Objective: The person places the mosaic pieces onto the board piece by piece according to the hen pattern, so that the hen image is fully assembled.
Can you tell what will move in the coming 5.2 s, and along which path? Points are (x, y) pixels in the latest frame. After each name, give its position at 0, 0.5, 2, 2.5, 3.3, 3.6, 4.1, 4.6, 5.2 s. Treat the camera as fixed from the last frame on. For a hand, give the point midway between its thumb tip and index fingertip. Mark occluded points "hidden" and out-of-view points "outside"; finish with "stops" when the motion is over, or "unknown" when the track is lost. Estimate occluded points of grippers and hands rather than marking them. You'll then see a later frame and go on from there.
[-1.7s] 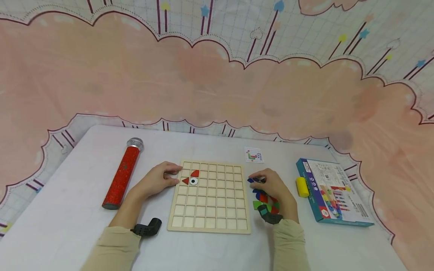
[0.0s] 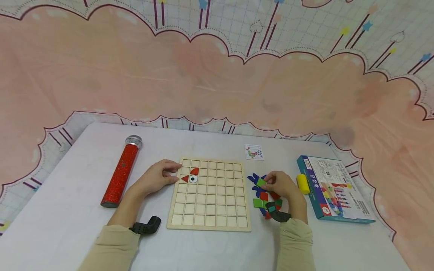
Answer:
light green square tile: (260, 183) (260, 177) (194, 184) (191, 187) stops
right hand: (259, 185) (256, 179) (192, 182) (189, 185) (189, 185) (190, 185) (189, 186) (194, 184) (245, 180)

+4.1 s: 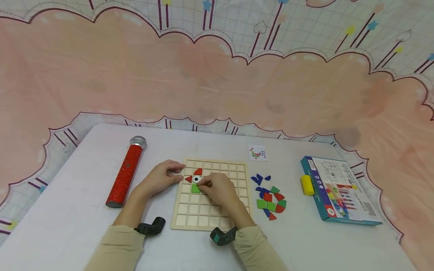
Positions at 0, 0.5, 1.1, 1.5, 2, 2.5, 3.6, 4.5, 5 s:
light green square tile: (262, 204) (262, 204) (262, 204) (261, 204) (262, 204) (262, 203) (201, 193) (195, 197) (194, 197)
right hand: (193, 186) (197, 185) (249, 181) (256, 202) (256, 205) (255, 205) (198, 192) (191, 194) (191, 195)

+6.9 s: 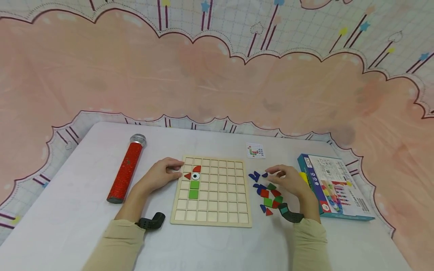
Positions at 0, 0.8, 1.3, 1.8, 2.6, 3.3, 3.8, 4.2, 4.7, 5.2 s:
dark green quarter-circle tile: (271, 187) (271, 185) (271, 186) (267, 179) (220, 186) (192, 202) stops
right hand: (262, 176) (266, 185) (267, 184) (262, 179) (218, 185) (190, 200) (189, 202) (189, 202) (190, 202) (210, 182)

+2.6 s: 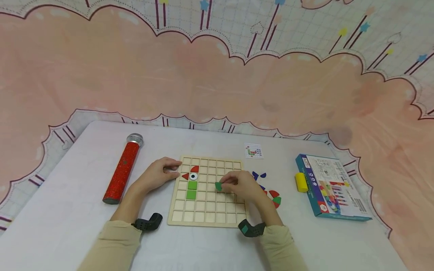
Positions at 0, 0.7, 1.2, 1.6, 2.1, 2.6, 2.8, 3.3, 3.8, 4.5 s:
dark green quarter-circle tile: (218, 187) (190, 203) stops
right hand: (217, 185) (188, 201) (187, 203) (188, 203) (188, 203) (208, 183) (233, 173) (262, 178) (262, 192) (260, 188)

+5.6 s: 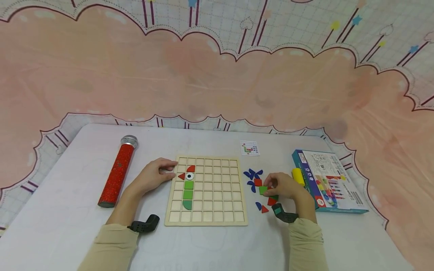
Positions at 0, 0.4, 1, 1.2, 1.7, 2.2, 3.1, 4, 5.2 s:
light green square tile: (263, 190) (263, 190) (254, 184) (242, 186) (212, 194) (199, 201) (197, 204) stops
dark green quarter-circle tile: (274, 196) (274, 196) (274, 196) (274, 196) (274, 196) (274, 196) (274, 196) (274, 196) (272, 186)
right hand: (259, 190) (259, 188) (250, 182) (239, 183) (210, 190) (196, 197) (194, 202) (216, 190) (265, 186)

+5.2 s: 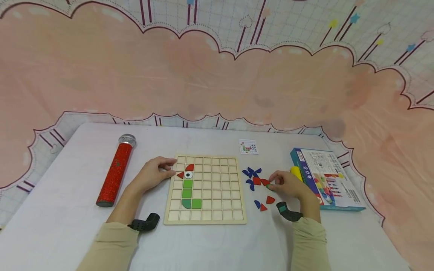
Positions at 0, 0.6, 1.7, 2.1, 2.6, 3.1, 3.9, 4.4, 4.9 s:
dark green quarter-circle tile: (271, 184) (271, 186) (261, 177) (245, 178) (230, 185) (214, 193) (205, 204) stops
right hand: (264, 185) (265, 188) (252, 178) (239, 179) (226, 184) (211, 192) (202, 202) (201, 201) (235, 185)

